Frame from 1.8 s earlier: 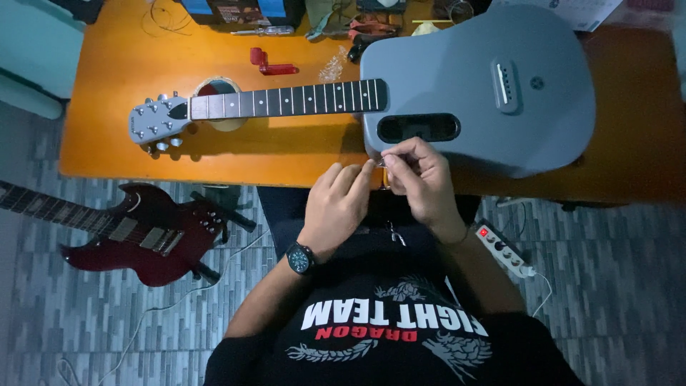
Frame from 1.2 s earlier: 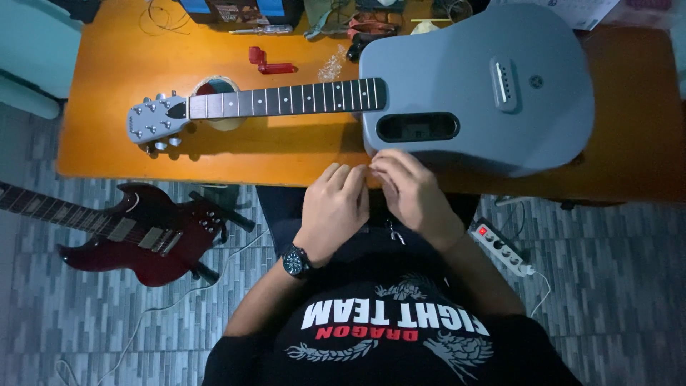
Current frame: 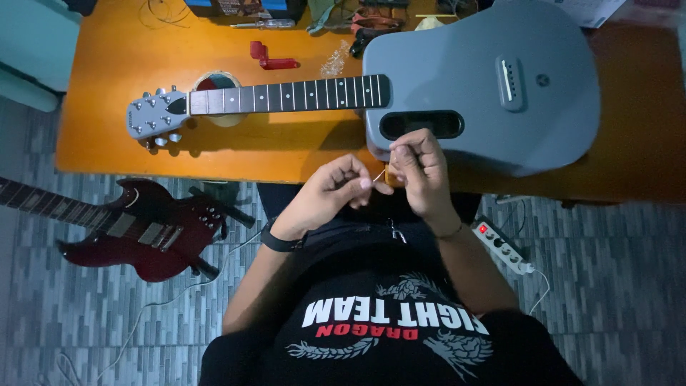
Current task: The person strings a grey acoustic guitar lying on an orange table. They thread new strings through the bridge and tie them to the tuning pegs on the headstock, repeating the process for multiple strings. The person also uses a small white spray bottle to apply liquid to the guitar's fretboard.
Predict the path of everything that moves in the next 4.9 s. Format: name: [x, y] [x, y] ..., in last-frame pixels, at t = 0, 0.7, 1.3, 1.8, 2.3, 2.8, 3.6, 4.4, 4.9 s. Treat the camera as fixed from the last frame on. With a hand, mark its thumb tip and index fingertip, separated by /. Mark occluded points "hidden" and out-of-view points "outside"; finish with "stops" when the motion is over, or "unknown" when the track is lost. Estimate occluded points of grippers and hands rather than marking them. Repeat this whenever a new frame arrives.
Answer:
coiled guitar string: [379, 175] [362, 161] [379, 168] [375, 160] [374, 158] [348, 172] [363, 174] [350, 159] [324, 131]
left hand: [371, 181]/[371, 185] [354, 161]/[348, 165] [366, 188]/[367, 184] [374, 182]/[374, 177] [382, 174]/[367, 165] [345, 170]/[341, 167] [365, 187]/[364, 179] [344, 172]/[337, 170] [308, 138]/[301, 125]
right hand: [402, 149]/[391, 147] [386, 159]/[378, 152] [409, 134]/[402, 130] [408, 135]/[400, 129] [402, 152]/[398, 145] [360, 170]/[354, 170] [385, 140]/[379, 138] [379, 148]/[371, 142] [338, 117]/[346, 97]

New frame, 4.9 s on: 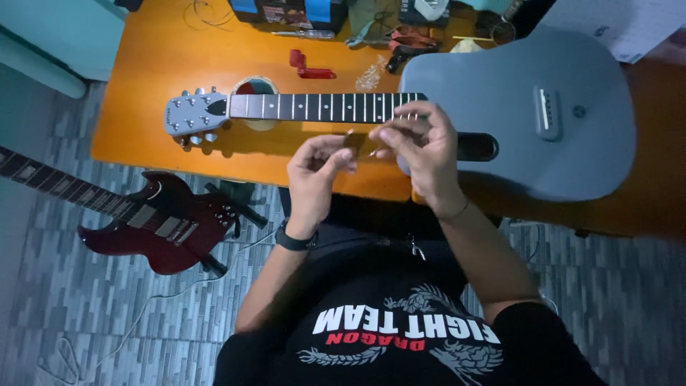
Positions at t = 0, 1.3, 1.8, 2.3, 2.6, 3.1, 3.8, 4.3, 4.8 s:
left hand: [350, 150]/[343, 137] [279, 139]/[284, 144] [319, 137]/[298, 98] [311, 119]/[296, 85] [310, 117]/[297, 81] [307, 124]/[300, 70] [327, 123]/[310, 86] [330, 142]/[320, 117] [329, 142]/[320, 122]

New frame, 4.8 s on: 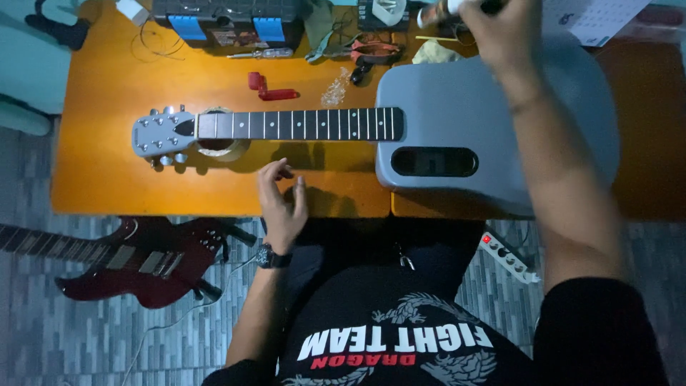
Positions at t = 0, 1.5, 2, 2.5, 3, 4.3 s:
small spray bottle with white nozzle: [445, 10] [430, 222] [426, 217] [477, 205] [612, 194] [641, 237]
left hand: [298, 178]/[285, 160] [342, 182]/[335, 169] [348, 173]/[339, 159] [374, 195]/[355, 171] [404, 196]/[382, 151] [400, 194]/[377, 151]
right hand: [461, 17]/outside [436, 213]/[417, 200] [424, 214]/[416, 194] [483, 203]/[473, 168] [579, 193]/[614, 158] [610, 226]/[645, 194]

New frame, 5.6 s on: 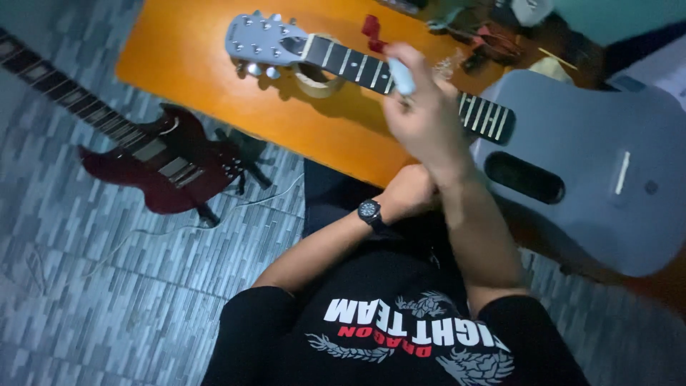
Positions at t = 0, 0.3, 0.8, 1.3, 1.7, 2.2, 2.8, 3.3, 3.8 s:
small spray bottle with white nozzle: [403, 84] [317, 25] [459, 86] [654, 120] [578, 148] [489, 220] [653, 47] hidden hidden
small clear bottle cap: [424, 141] [424, 141] [424, 141] [424, 141] [440, 166] [465, 203] hidden hidden hidden
left hand: [451, 185]/[444, 173] [442, 178]/[438, 161] [458, 190]/[463, 158] [417, 160]/[412, 147] [441, 151]/[438, 145] [478, 216]/[476, 201] [439, 142]/[440, 132] [419, 138]/[420, 138] [423, 137]/[423, 139]
right hand: [398, 92]/[390, 53] [319, 41]/outside [452, 96]/[445, 53] [622, 125]/[637, 110] [564, 157]/[579, 132] [482, 232]/[499, 201] [621, 57]/[635, 32] unknown

